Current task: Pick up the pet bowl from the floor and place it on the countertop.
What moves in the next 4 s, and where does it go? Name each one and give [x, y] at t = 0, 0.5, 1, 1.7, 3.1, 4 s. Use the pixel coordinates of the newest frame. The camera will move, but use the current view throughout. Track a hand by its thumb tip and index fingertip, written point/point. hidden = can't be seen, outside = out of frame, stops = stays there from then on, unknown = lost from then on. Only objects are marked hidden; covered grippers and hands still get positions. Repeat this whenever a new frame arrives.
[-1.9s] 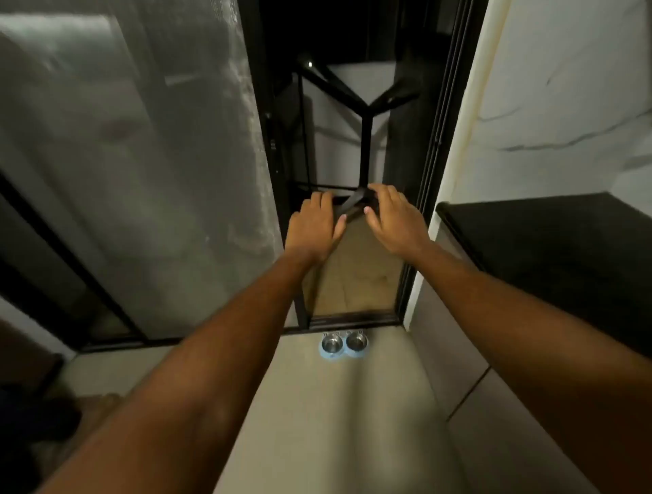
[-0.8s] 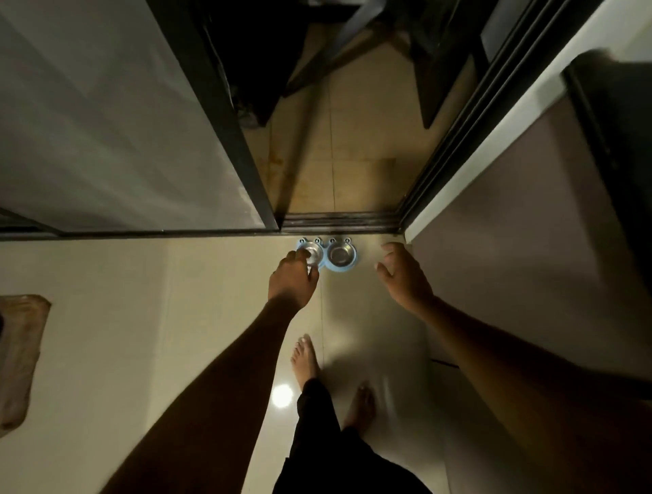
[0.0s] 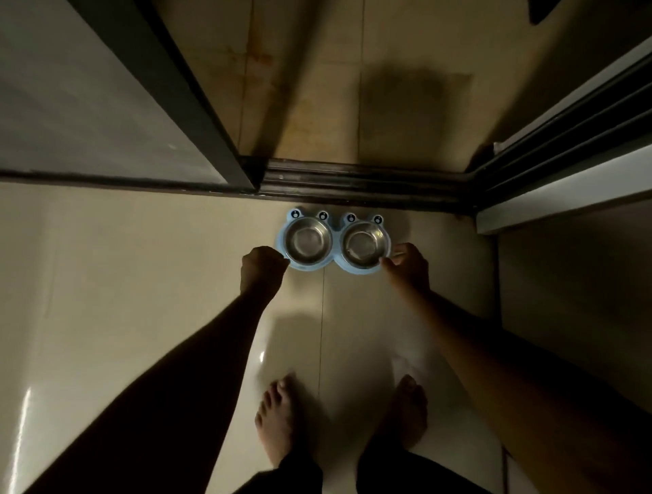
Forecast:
left hand: [289, 261]/[283, 266] [292, 251]/[280, 250] [296, 244]/[294, 247] unknown
right hand: [382, 256]/[392, 253] [381, 248]/[392, 243] [391, 243]/[393, 254] unknown

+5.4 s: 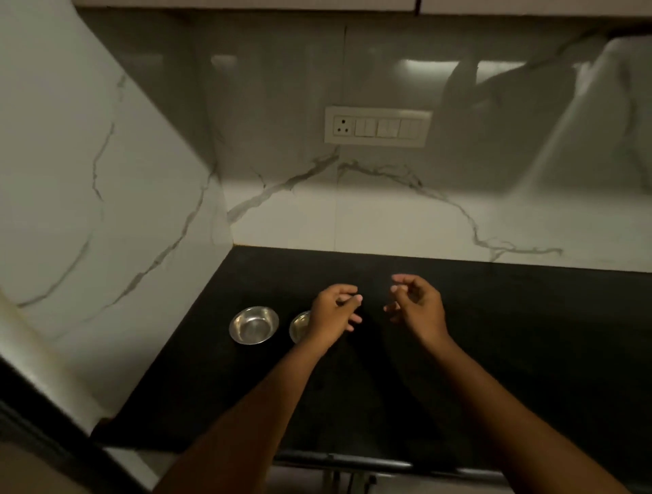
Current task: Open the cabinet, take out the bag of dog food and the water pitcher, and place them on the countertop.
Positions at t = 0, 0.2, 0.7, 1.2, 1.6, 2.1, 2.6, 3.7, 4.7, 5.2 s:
brown cabinet door with paper sheet: [535, 6] [535, 6] [535, 6] outside outside outside outside outside stops
left hand: [358, 299]/[356, 292] [401, 256]/[399, 249] [459, 57]/[456, 58] [420, 17]/[419, 28] [435, 0]/[436, 19] outside unknown
right hand: [395, 289]/[393, 279] [432, 245]/[429, 233] [497, 72]/[488, 76] [470, 9]/[457, 21] [490, 1]/[466, 17] outside unknown

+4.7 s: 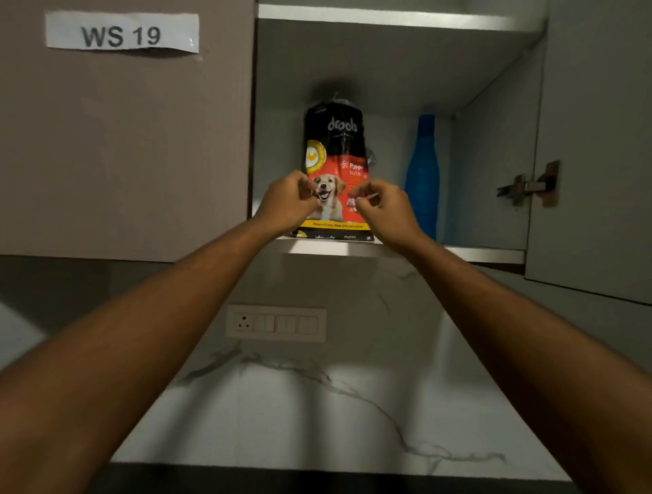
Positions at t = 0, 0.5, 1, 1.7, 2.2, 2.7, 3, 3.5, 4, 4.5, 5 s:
black and red dog food bag: [335, 171] [336, 172] [336, 169] [358, 129] [381, 222] [331, 488] outside outside outside stops
left hand: [318, 203]/[314, 192] [337, 212]/[310, 192] [337, 213]/[313, 175] [352, 193]/[334, 147] [376, 340]/[343, 259] outside outside outside outside [341, 373]/[341, 346] [439, 184]/[433, 171]
right hand: [356, 199]/[351, 198] [343, 197]/[367, 174] [338, 195]/[352, 186] [353, 168]/[374, 150] [401, 310]/[410, 252] outside outside outside outside [395, 369]/[412, 351] [443, 187]/[453, 174]

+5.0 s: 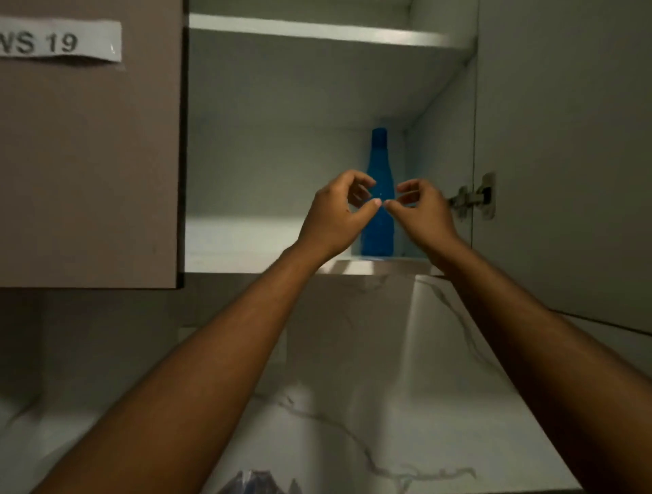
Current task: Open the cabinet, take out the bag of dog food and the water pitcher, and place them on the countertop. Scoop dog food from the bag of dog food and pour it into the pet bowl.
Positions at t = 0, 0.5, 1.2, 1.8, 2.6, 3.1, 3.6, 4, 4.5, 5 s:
blue plastic water bottle: [379, 196] [379, 198] [385, 190] [391, 160] [393, 486] outside outside outside stops
left hand: [378, 197]/[372, 184] [362, 216]/[352, 191] [354, 210]/[350, 194] [334, 224]/[331, 212] outside outside outside outside outside outside
right hand: [387, 199]/[397, 186] [366, 196]/[403, 177] [358, 190]/[388, 180] [362, 151]/[394, 133] outside/[395, 450] outside outside outside outside outside

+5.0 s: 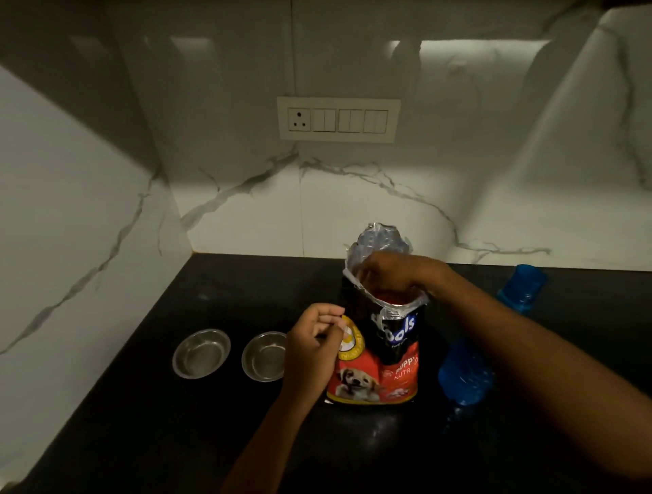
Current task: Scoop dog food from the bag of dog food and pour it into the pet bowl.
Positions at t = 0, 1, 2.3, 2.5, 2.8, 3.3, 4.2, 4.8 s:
orange plastic scoop bowl: [391, 299] hidden [410, 269] [424, 252] [406, 249] [271, 246] [206, 332] [206, 333]
left hand: [340, 323]/[342, 313] [354, 314]/[359, 333] [340, 319]/[343, 327] [332, 336]/[338, 339] [287, 367]/[294, 367] [178, 361]/[181, 364] [185, 374]/[178, 367] [187, 370]/[182, 361]
right hand: [370, 290]/[357, 285] [372, 296]/[370, 292] [441, 267]/[423, 270] [454, 255]/[435, 252] [434, 253]/[419, 253] [298, 256]/[281, 255] [209, 321]/[215, 305] [222, 324]/[207, 296]

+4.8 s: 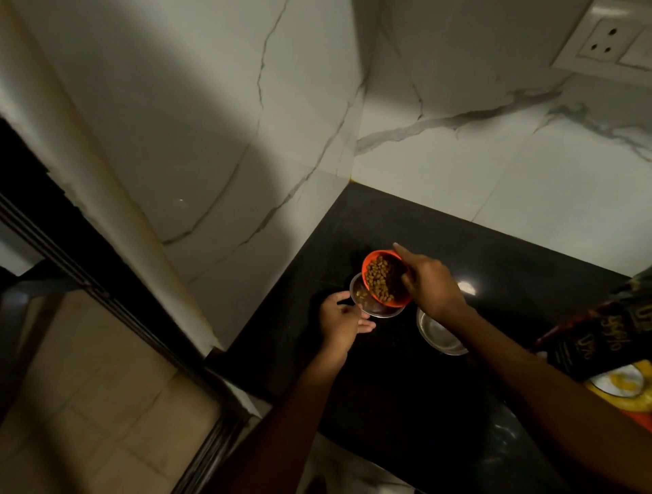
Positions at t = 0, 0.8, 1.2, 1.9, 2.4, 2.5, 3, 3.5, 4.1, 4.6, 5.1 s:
orange plastic scoop bowl: [388, 278] [384, 276] [388, 271] [389, 267] [392, 268] [403, 266] [464, 261] outside outside outside outside
left hand: [358, 307]/[349, 294] [356, 311]/[349, 299] [357, 312]/[349, 299] [356, 310]/[350, 300] [353, 309]/[341, 295] [354, 309]/[344, 295] [396, 301]/[397, 292] [581, 292]/[588, 286] outside outside outside
right hand: [408, 275]/[397, 239] [404, 280]/[392, 241] [407, 276]/[395, 238] [405, 285]/[393, 239] [409, 284]/[398, 241] [420, 273]/[424, 232] [485, 279]/[479, 258] outside outside outside/[645, 310] outside

